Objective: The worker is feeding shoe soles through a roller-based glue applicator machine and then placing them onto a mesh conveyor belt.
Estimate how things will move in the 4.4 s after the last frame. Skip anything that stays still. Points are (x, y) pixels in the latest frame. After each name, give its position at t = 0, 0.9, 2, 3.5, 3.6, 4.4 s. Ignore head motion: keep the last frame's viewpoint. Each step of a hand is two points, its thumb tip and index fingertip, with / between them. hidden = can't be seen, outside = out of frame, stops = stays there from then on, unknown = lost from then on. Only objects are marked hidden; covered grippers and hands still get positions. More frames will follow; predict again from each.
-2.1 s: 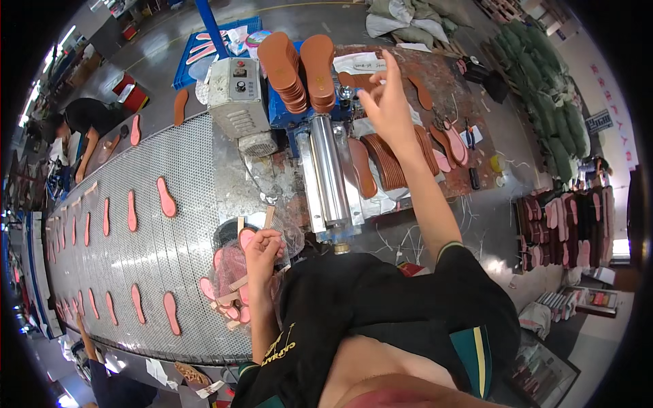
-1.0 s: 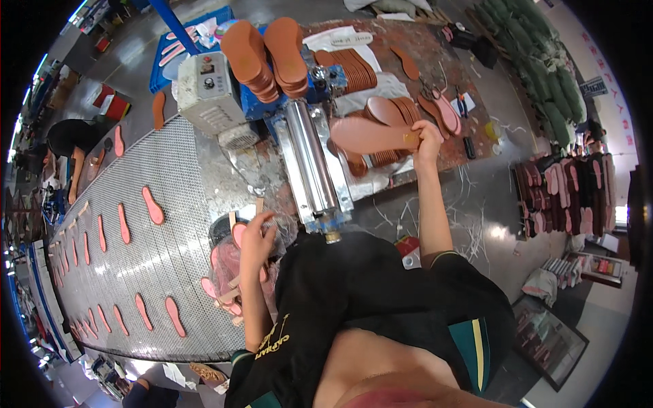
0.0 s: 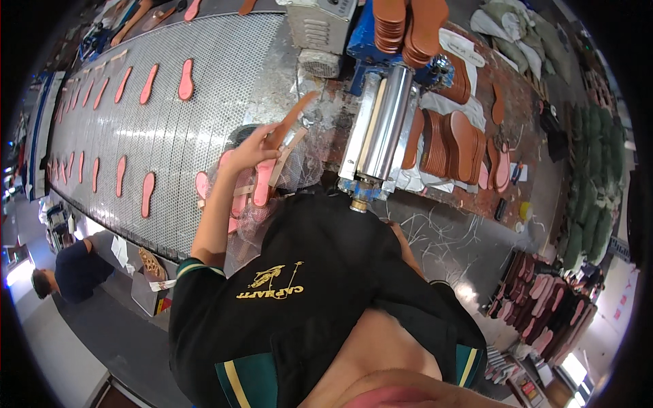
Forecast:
brown insole with pink underside: (290, 120) (228, 79) stops
brown insole with pink underside: (463, 143) (463, 143) (423, 148) (163, 196) stops
left hand: (276, 150)/(280, 125) (242, 127)/(245, 134) (352, 144)/(359, 113) (177, 215)/(180, 211) (180, 211)/(184, 207) (301, 143)/(305, 140)
right hand: (382, 222)/(381, 227) (418, 210)/(414, 214) (428, 166)/(436, 143) (406, 201)/(403, 199) (416, 196)/(414, 195) (462, 169)/(476, 163)

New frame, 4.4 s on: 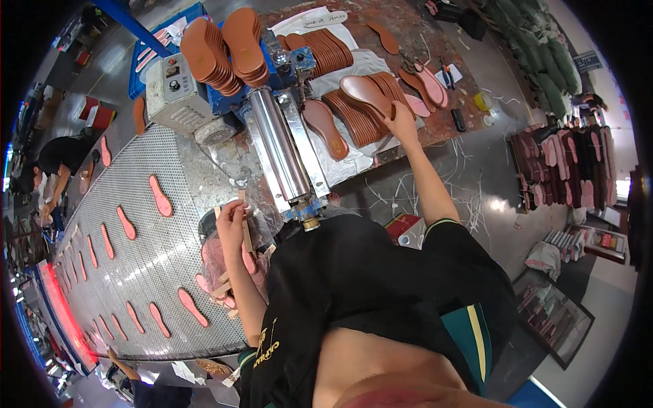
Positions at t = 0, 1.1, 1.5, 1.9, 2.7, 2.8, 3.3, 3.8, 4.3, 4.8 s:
brown insole with pink underside: (367, 97) (286, 143) (241, 165) (211, 243) (230, 324) (232, 322) (229, 312) (225, 315) (221, 315) (204, 318)
brown insole with pink underside: hidden hidden hidden hidden hidden hidden (248, 24) (237, 30) (259, 25) (337, 129)
left hand: (240, 207)/(242, 202) (263, 174)/(250, 141) (239, 182)/(222, 154) (208, 247)/(208, 232) (225, 331)/(223, 322) (227, 328)/(226, 319) (227, 318)/(228, 308) (210, 313)/(212, 307) (208, 325)/(208, 324) (207, 203)/(197, 189)
right hand: (388, 116)/(396, 101) (349, 134)/(339, 138) (356, 200)/(358, 204) (352, 195)/(354, 198) (356, 194)/(357, 193) (359, 194)/(361, 194) (408, 119)/(413, 120) (204, 72)/(207, 45) (277, 23)/(270, 16) (372, 113)/(363, 111)

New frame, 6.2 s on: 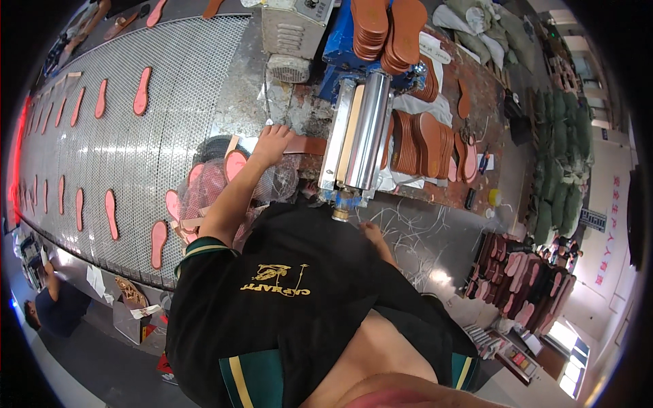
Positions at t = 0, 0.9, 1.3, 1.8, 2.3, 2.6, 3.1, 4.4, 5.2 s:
brown insole with pink underside: (299, 146) (237, 143) (163, 113) stops
brown insole with pink underside: (431, 143) (431, 143) (431, 143) (431, 143) (432, 142) (443, 144) (391, 142) (168, 258) (188, 262)
left hand: (284, 150)/(295, 129) (210, 147)/(222, 143) (153, 145)/(173, 135) (170, 155)/(176, 158) (255, 167)/(261, 182) (261, 160)/(261, 182) (331, 153)/(336, 119) (170, 265)/(168, 254) (181, 267)/(188, 255)
right hand: (361, 224)/(359, 226) (363, 220)/(359, 220) (361, 230)/(358, 230) (420, 188)/(425, 185) (428, 164)/(444, 156) (446, 168)/(456, 151) (408, 160)/(415, 133) (367, 210)/(360, 210) (461, 178)/(464, 174)

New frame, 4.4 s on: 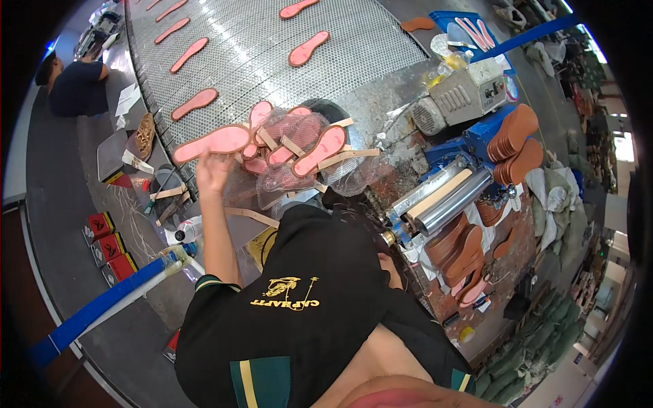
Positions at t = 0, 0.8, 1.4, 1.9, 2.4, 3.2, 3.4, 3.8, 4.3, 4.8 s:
brown insole with pink underside: (212, 144) (205, 171) (210, 155) (211, 140) stops
brown insole with pink underside: (518, 126) (518, 126) (515, 120) (481, 236) (435, 198) (322, 135) (300, 132) (313, 108) (328, 54) (328, 54)
left hand: (208, 150)/(214, 142) (197, 168)/(210, 166) (200, 156)/(193, 156) (334, 137)/(334, 128) (413, 187)/(449, 172) (324, 137)/(332, 135) (293, 131)/(307, 134) (303, 103)/(309, 108) (292, 78)/(292, 86) (344, 151)/(345, 146)
right hand: (376, 260)/(372, 256) (464, 290)/(468, 289) (504, 130)/(521, 135) (495, 272)/(501, 271) (453, 246)/(452, 236) (381, 270)/(377, 270) (379, 267)/(377, 266) (374, 277)/(371, 276) (353, 283)/(350, 282) (448, 267)/(454, 268)

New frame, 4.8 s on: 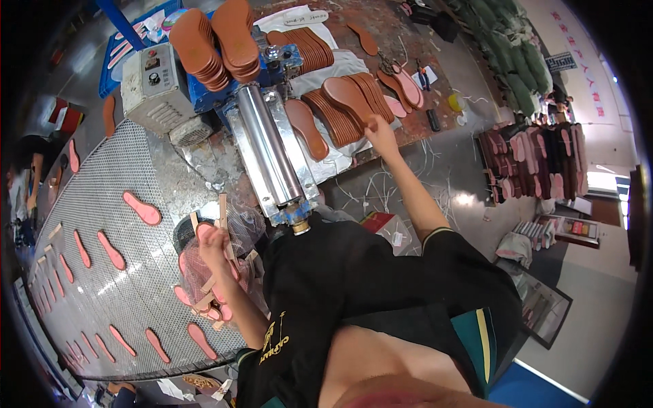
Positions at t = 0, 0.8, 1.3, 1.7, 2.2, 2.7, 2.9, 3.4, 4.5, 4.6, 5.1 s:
brown insole with pink underside: (349, 100) (310, 135) (252, 156) (222, 177) (225, 243) (230, 336) (232, 344) (219, 331) (226, 322) (225, 322) hidden
brown insole with pink underside: hidden hidden hidden hidden hidden (194, 42) (194, 42) (194, 42) (192, 40) (191, 39) (274, 52)
left hand: (220, 231)/(215, 228) (239, 193)/(229, 177) (241, 188)/(225, 150) (222, 206)/(201, 178) (239, 249)/(224, 235) (227, 342)/(219, 332) (230, 351)/(223, 343) (220, 334)/(222, 325) (231, 331)/(221, 330) (231, 331)/(221, 330) (179, 310)/(169, 308)
right hand: (366, 128)/(370, 119) (341, 139)/(331, 116) (332, 186)/(329, 183) (350, 208)/(349, 207) (346, 201)/(346, 202) (343, 190)/(343, 194) (340, 192)/(341, 195) (344, 191)/(344, 196) (195, 68)/(204, 42) (195, 67)/(206, 42) (335, 37)/(327, 31)

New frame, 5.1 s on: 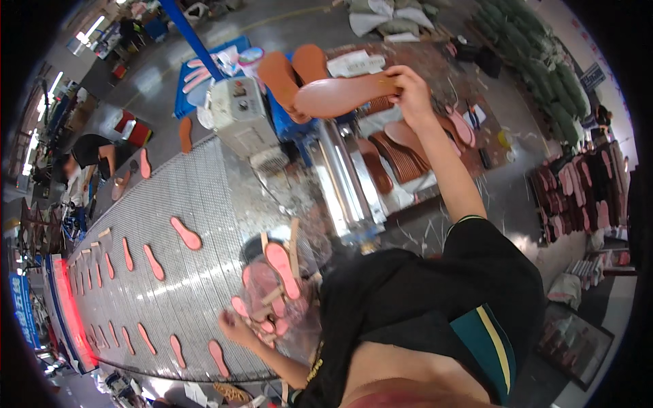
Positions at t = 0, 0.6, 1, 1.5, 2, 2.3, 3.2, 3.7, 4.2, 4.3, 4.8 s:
brown insole with pink underside: (345, 94) (350, 170) (312, 183) (272, 268) (238, 248) (205, 213) stops
brown insole with pink underside: (405, 140) (405, 140) (405, 140) (405, 140) (405, 140) (405, 140) (408, 139) (416, 128) (374, 173) (358, 178) (305, 197)
left hand: (234, 316)/(224, 312) (318, 202)/(315, 165) (294, 205)/(293, 173) (262, 276)/(271, 267) (227, 266)/(238, 259) (206, 253)/(220, 250) (312, 239)/(316, 257) (310, 231)/(311, 239) (324, 203)/(314, 172) (328, 207)/(319, 170) (295, 220)/(284, 189)
right hand: (394, 81)/(388, 76) (394, 162)/(391, 156) (405, 233)/(406, 236) (407, 232)/(406, 234) (403, 229)/(402, 231) (408, 250)/(406, 252) (418, 160)/(427, 147) (427, 154)/(432, 139) (390, 181)/(385, 154) (388, 184)/(386, 156) (403, 239)/(402, 234)

